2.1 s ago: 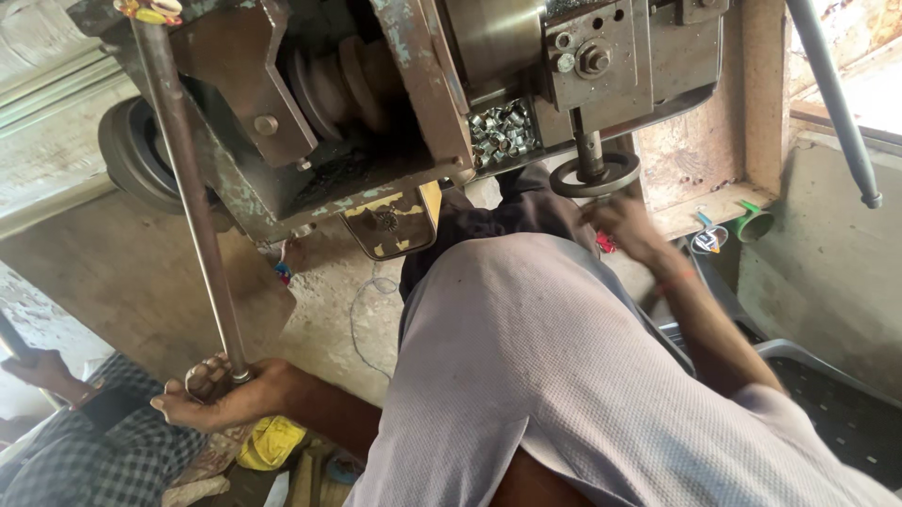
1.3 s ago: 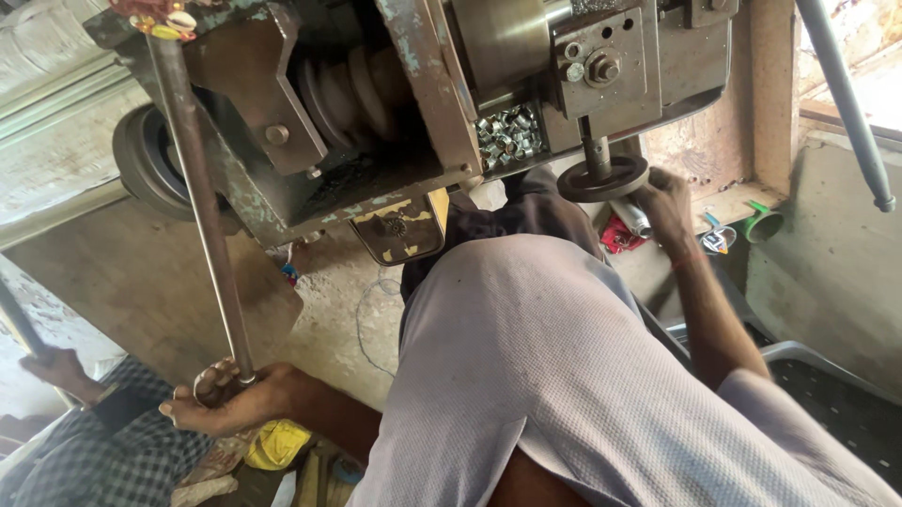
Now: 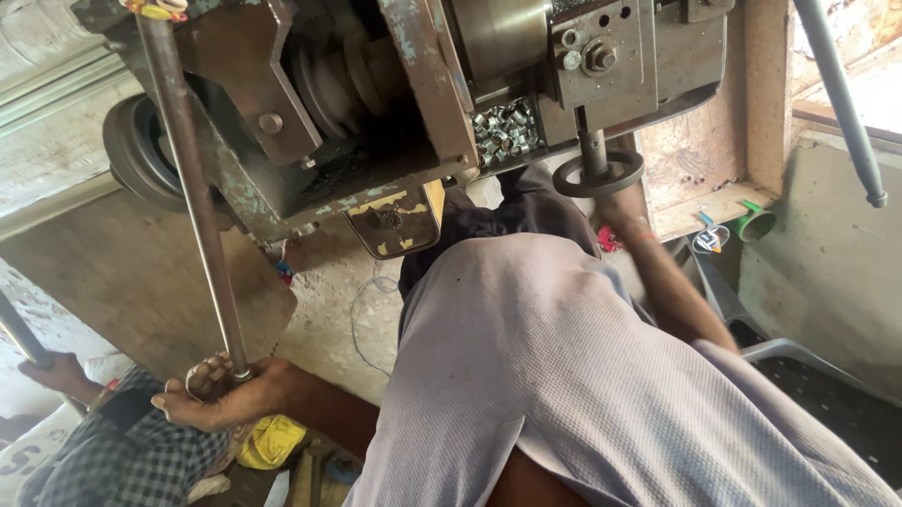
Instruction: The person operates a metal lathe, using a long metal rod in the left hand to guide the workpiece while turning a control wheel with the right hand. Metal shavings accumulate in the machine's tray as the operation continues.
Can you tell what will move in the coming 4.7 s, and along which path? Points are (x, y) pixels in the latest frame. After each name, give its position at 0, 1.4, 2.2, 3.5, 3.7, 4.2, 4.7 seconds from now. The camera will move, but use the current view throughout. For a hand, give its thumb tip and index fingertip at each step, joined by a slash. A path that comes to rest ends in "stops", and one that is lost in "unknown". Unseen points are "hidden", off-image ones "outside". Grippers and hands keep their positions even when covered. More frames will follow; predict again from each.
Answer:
long metal lever rod: (196, 197) (225, 204) (229, 203) (202, 205) stops
left hand: (165, 406)/(170, 381) (203, 406)/(225, 371) (209, 400)/(231, 371) (156, 405)/(168, 382) stops
right hand: (584, 196)/(588, 186) (571, 185)/(578, 176) (571, 183)/(576, 175) (569, 201)/(564, 190) (607, 186)/(595, 202) (660, 166)/(619, 199) (559, 200)/(561, 197)

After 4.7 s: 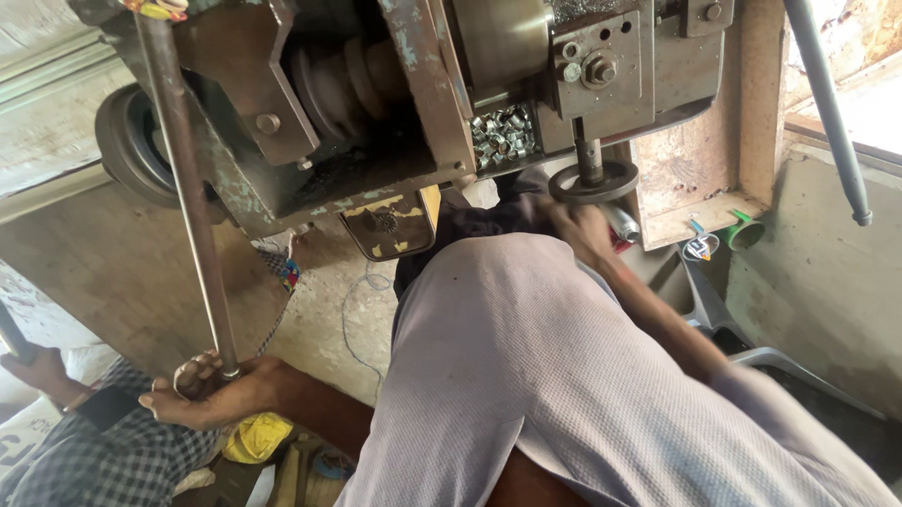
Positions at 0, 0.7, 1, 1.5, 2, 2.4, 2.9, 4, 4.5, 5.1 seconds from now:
left hand: (145, 406)/(153, 378) (186, 403)/(206, 367) (142, 411)/(152, 384) (142, 410)/(145, 381) (140, 406)/(150, 379) (144, 403)/(149, 378) (143, 406)/(148, 377) (139, 408)/(152, 379) (141, 405)/(152, 377) (149, 405)/(152, 375)
right hand: (554, 199)/(556, 196) (602, 183)/(611, 165) (545, 196)/(552, 199) (556, 204)/(561, 223) (655, 163)/(617, 202) (579, 190)/(574, 214) (563, 210)/(556, 206) (605, 179)/(590, 197) (669, 161)/(627, 201) (611, 191)/(598, 191)

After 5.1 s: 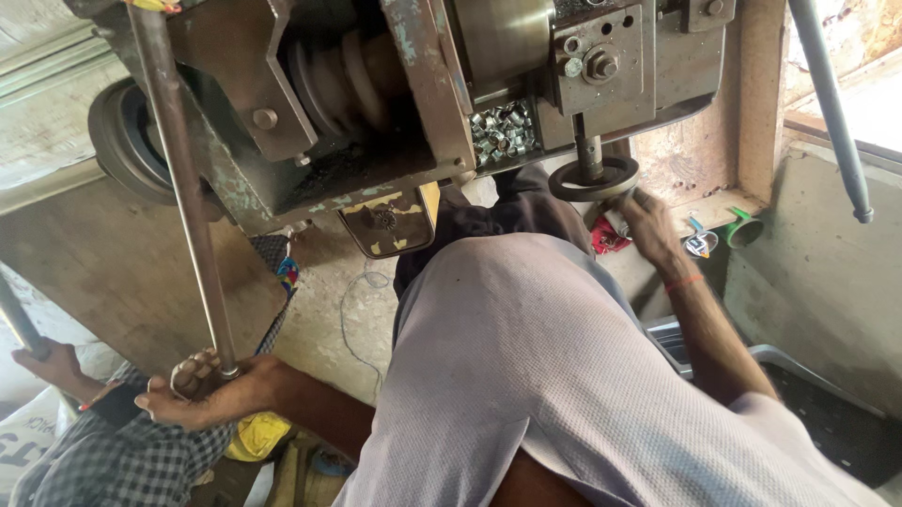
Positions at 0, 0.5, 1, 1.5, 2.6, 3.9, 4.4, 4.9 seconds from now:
right hand: (614, 192)/(600, 191) (573, 196)/(566, 186) (562, 197)/(562, 206) (659, 160)/(614, 191) (580, 184)/(581, 172) (624, 178)/(597, 203) (584, 210)/(576, 216) (559, 208)/(558, 207)

